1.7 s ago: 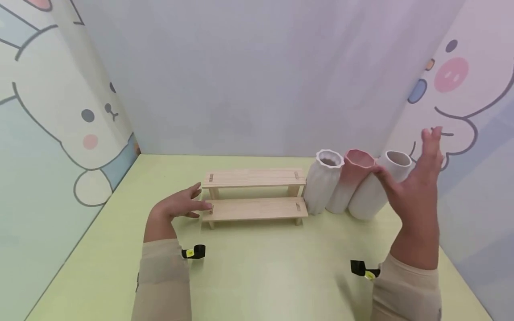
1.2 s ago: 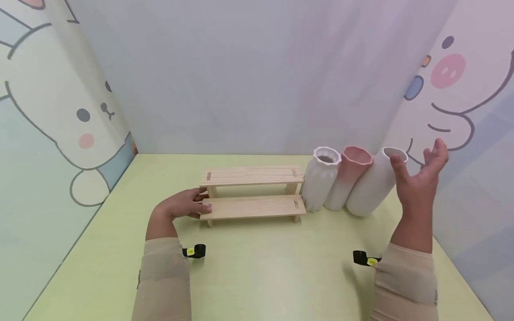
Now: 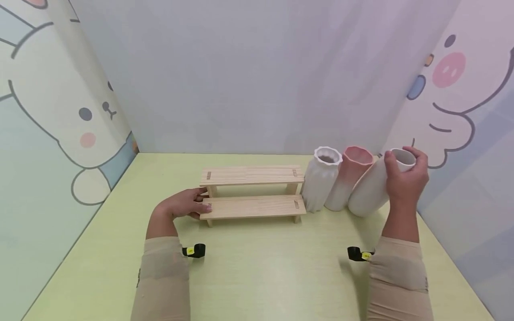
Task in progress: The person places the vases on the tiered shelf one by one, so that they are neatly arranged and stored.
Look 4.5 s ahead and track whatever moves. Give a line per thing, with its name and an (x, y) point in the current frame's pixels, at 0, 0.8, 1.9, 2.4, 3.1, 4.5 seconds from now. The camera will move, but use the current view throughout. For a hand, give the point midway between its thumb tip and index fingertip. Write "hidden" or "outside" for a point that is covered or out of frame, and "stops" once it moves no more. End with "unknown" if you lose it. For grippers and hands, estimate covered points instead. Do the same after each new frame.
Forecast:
smooth white vase: (377, 185) (409, 186) (366, 194) (337, 193) (311, 190) (282, 175)
right hand: (404, 149) (451, 147) (393, 153) (354, 155) (321, 153) (286, 134)

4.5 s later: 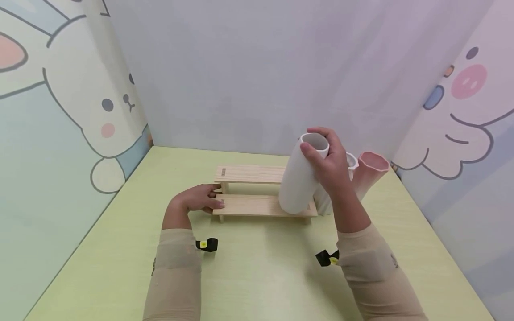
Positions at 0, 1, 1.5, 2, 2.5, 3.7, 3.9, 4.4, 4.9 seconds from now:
smooth white vase: (302, 176) (269, 174) (253, 175) (242, 176) (239, 176) (242, 177) stops
right hand: (308, 136) (269, 135) (249, 138) (235, 141) (232, 138) (231, 138) (231, 138) (231, 140) (235, 136)

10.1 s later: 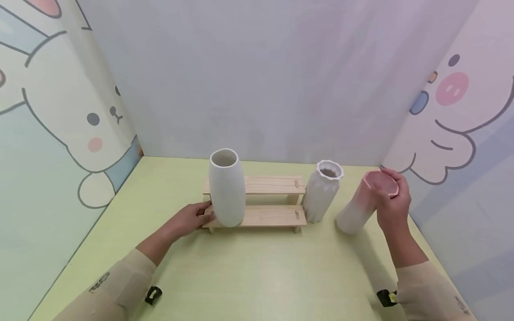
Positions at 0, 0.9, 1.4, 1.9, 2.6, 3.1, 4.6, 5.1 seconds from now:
pink and white gradient vase: (364, 203) (352, 210) (338, 205) (330, 201) (315, 193) (305, 187) (291, 189) (290, 189)
right hand: (384, 177) (365, 184) (350, 177) (340, 172) (324, 162) (315, 156) (297, 160) (296, 159)

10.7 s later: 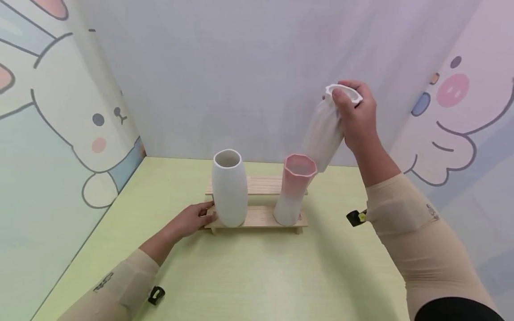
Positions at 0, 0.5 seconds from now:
ribbed white vase: (326, 131) (308, 126)
right hand: (340, 86) (317, 83)

